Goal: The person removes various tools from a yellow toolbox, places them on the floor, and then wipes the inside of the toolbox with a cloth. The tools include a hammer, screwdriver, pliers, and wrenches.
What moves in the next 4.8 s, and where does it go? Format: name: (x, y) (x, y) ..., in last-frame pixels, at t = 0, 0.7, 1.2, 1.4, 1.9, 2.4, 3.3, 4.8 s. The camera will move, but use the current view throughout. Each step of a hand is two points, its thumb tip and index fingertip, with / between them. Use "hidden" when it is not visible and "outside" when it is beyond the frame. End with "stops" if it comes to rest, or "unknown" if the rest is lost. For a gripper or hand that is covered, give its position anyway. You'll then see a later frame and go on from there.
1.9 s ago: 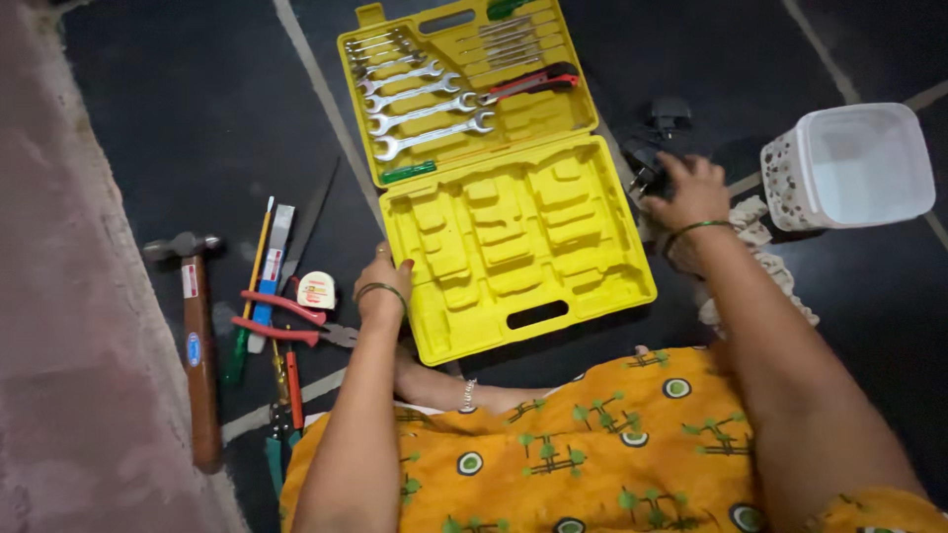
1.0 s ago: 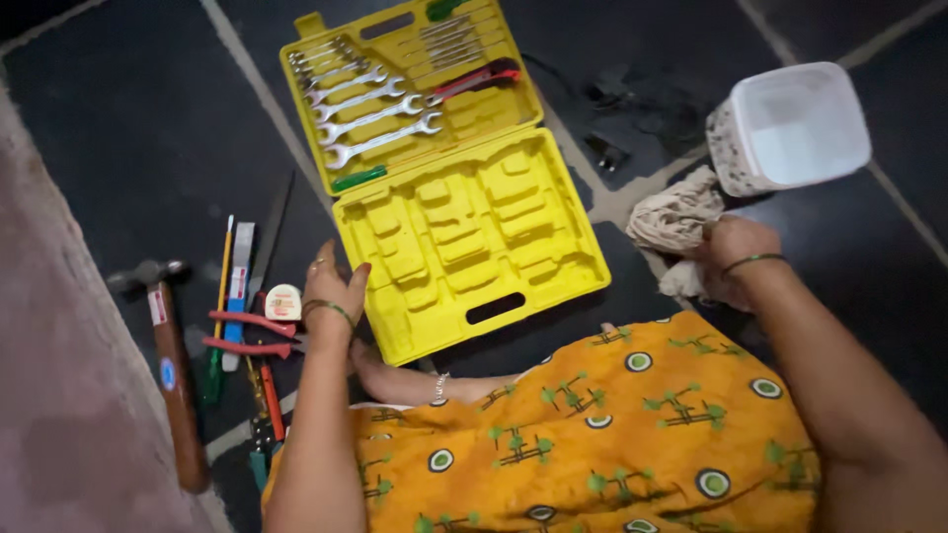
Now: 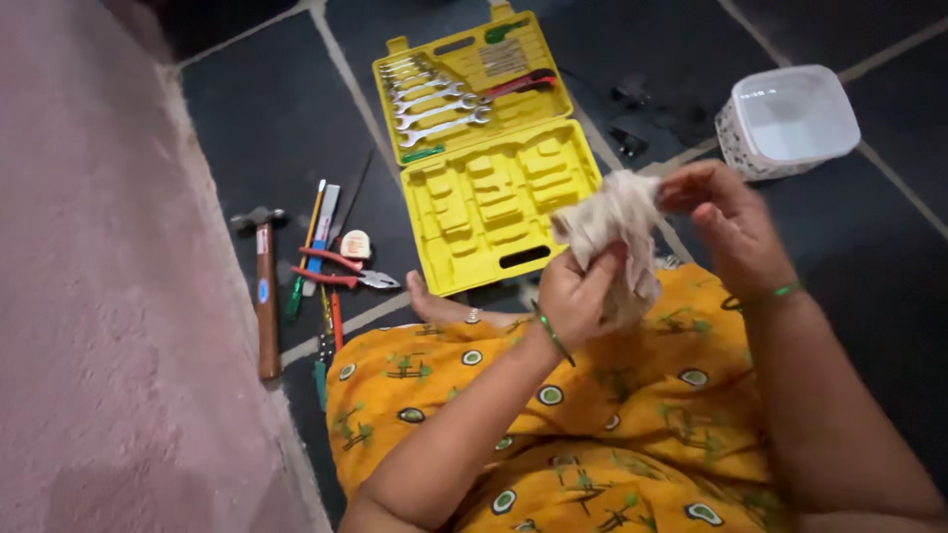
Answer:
beige cloth rag: (619, 237) (547, 227) (194, 70) (402, 179) (460, 214) (417, 201) (444, 208) (432, 204)
left hand: (622, 256)/(632, 239) (467, 229)/(462, 266) (413, 253)/(398, 244) (409, 263)/(386, 254) (393, 273)/(389, 265) (389, 272)/(385, 263) (389, 275)/(387, 268) (409, 273)/(404, 257)
right hand: (684, 224)/(664, 196) (672, 190)/(659, 207) (616, 139)/(601, 107) (477, 159)/(470, 125) (398, 234)/(401, 203) (467, 181)/(475, 165) (486, 169)/(478, 162) (408, 234)/(396, 225)

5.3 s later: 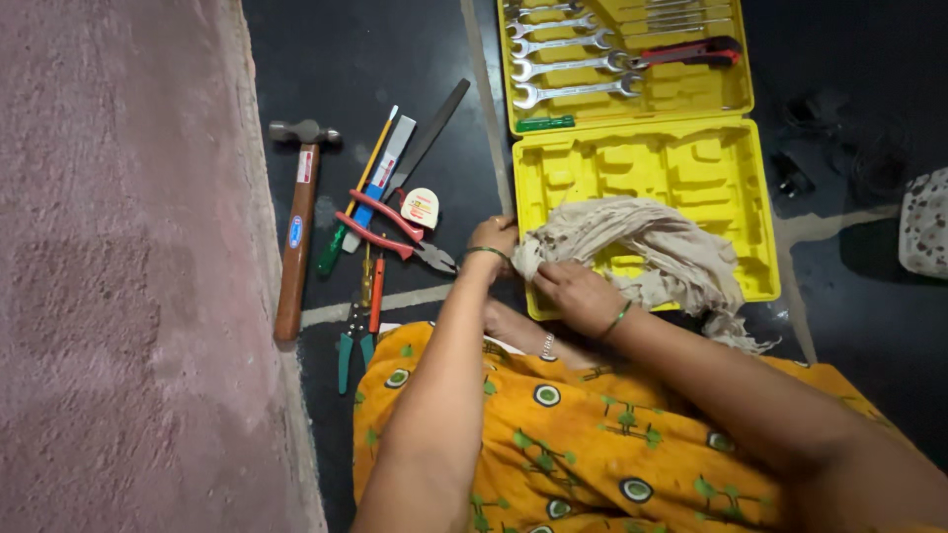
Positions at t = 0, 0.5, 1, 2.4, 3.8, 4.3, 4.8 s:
beige cloth rag: (644, 244) (674, 252) (664, 250) (664, 275) (665, 249) (680, 262) (650, 252)
left hand: (519, 226)/(520, 216) (526, 232)/(523, 217) (521, 246)/(518, 209) (528, 239)/(520, 196) (525, 235)/(514, 193) (521, 233)/(510, 193) (511, 234)/(497, 186)
right hand: (550, 298)/(534, 278) (580, 192)/(574, 182) (537, 205)/(534, 195) (562, 329)/(550, 312) (598, 196)/(578, 168) (610, 238)/(607, 233) (551, 218)/(535, 191)

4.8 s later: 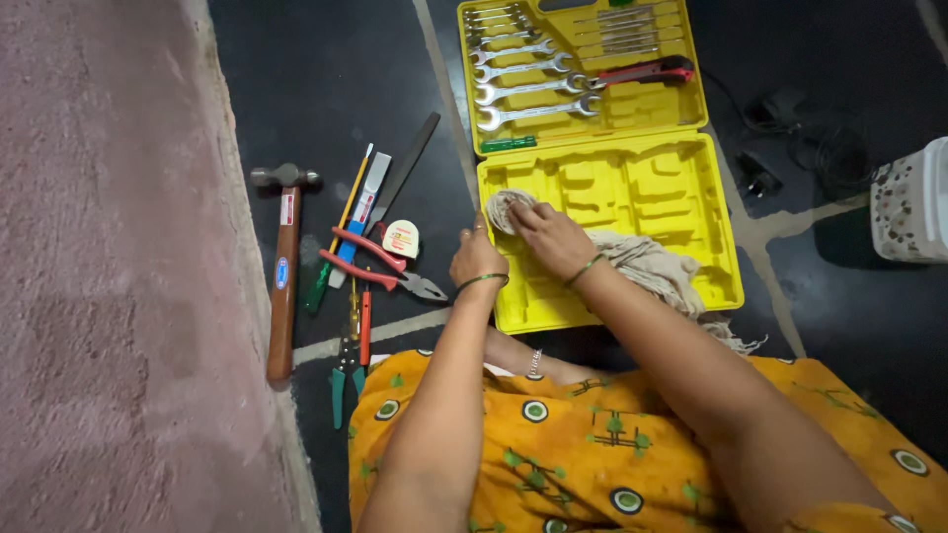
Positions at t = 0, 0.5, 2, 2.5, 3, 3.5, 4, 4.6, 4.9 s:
beige cloth rag: (630, 264) (618, 269) (642, 284) (627, 268) (637, 259) (647, 274) (636, 270) (629, 287) (627, 286)
left hand: (493, 256)/(477, 210) (491, 249)/(478, 209) (495, 251)/(479, 209) (573, 241)/(565, 213) (554, 228)/(557, 230) (501, 249)/(472, 205) (482, 256)/(475, 233) (489, 253)/(476, 224) (486, 253)/(475, 223)
right hand: (530, 238)/(513, 213) (555, 183)/(554, 176) (607, 279)/(606, 272) (630, 239)/(608, 231) (663, 201)/(650, 202) (638, 172)/(622, 152) (629, 173)/(616, 164) (599, 208)/(579, 186) (595, 195)/(581, 191)

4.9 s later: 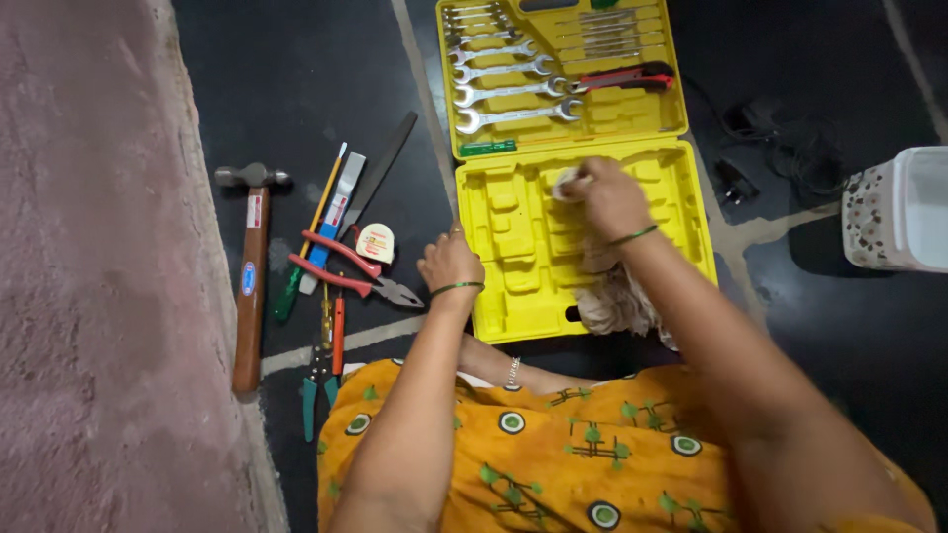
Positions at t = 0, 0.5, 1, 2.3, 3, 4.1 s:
right hand: (580, 197)/(566, 192) (615, 181)/(619, 178) (593, 180)/(588, 175) (598, 241)/(599, 206) (570, 232)/(571, 215) (570, 203)/(551, 192)

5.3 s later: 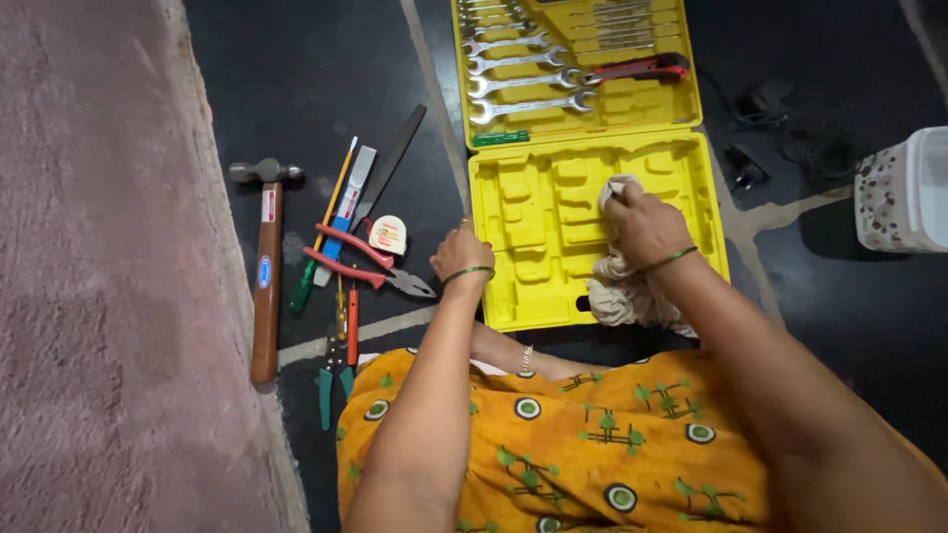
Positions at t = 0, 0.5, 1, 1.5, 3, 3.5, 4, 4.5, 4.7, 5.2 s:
beige cloth rag: (625, 281) (615, 282) (639, 287) (616, 280) (645, 266) (638, 272) (712, 300) (664, 244) (662, 252) (682, 265)
right hand: (617, 227)/(609, 211) (595, 255)/(569, 229) (637, 251)/(623, 229) (605, 284)/(603, 267) (568, 283)/(567, 282) (547, 282)/(533, 269) (719, 225)/(732, 214) (608, 191)/(597, 164) (612, 204)/(602, 185) (712, 145)/(712, 136)

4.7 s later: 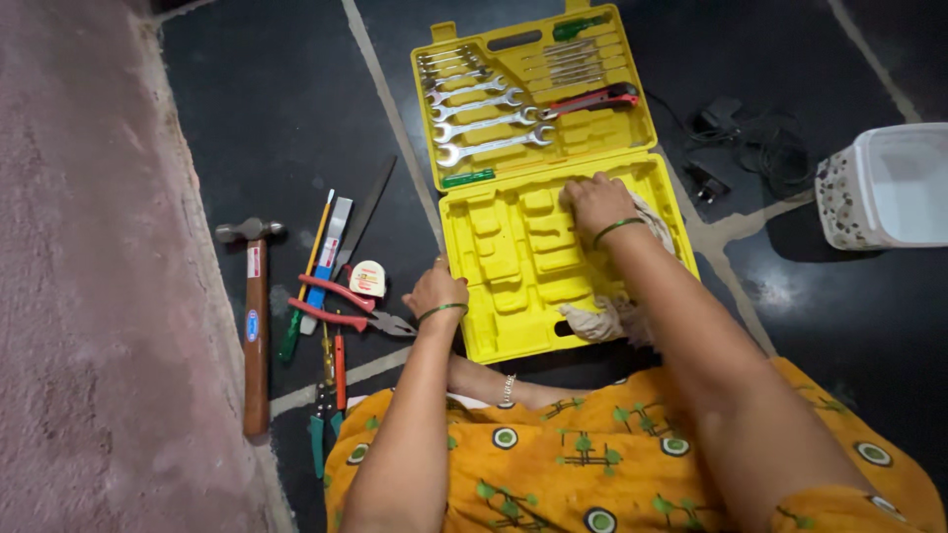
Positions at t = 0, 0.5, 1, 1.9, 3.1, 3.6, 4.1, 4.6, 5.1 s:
beige cloth rag: (637, 266) (658, 278) (649, 299) (652, 293) (660, 295) (639, 272) (651, 294) (637, 286) (634, 296)
right hand: (582, 223)/(571, 205) (672, 158)/(671, 149) (636, 181)/(636, 172) (647, 230)/(644, 181) (648, 214)/(645, 199) (580, 215)/(575, 199) (614, 209)/(623, 207) (592, 238)/(586, 231) (598, 265)/(594, 259)

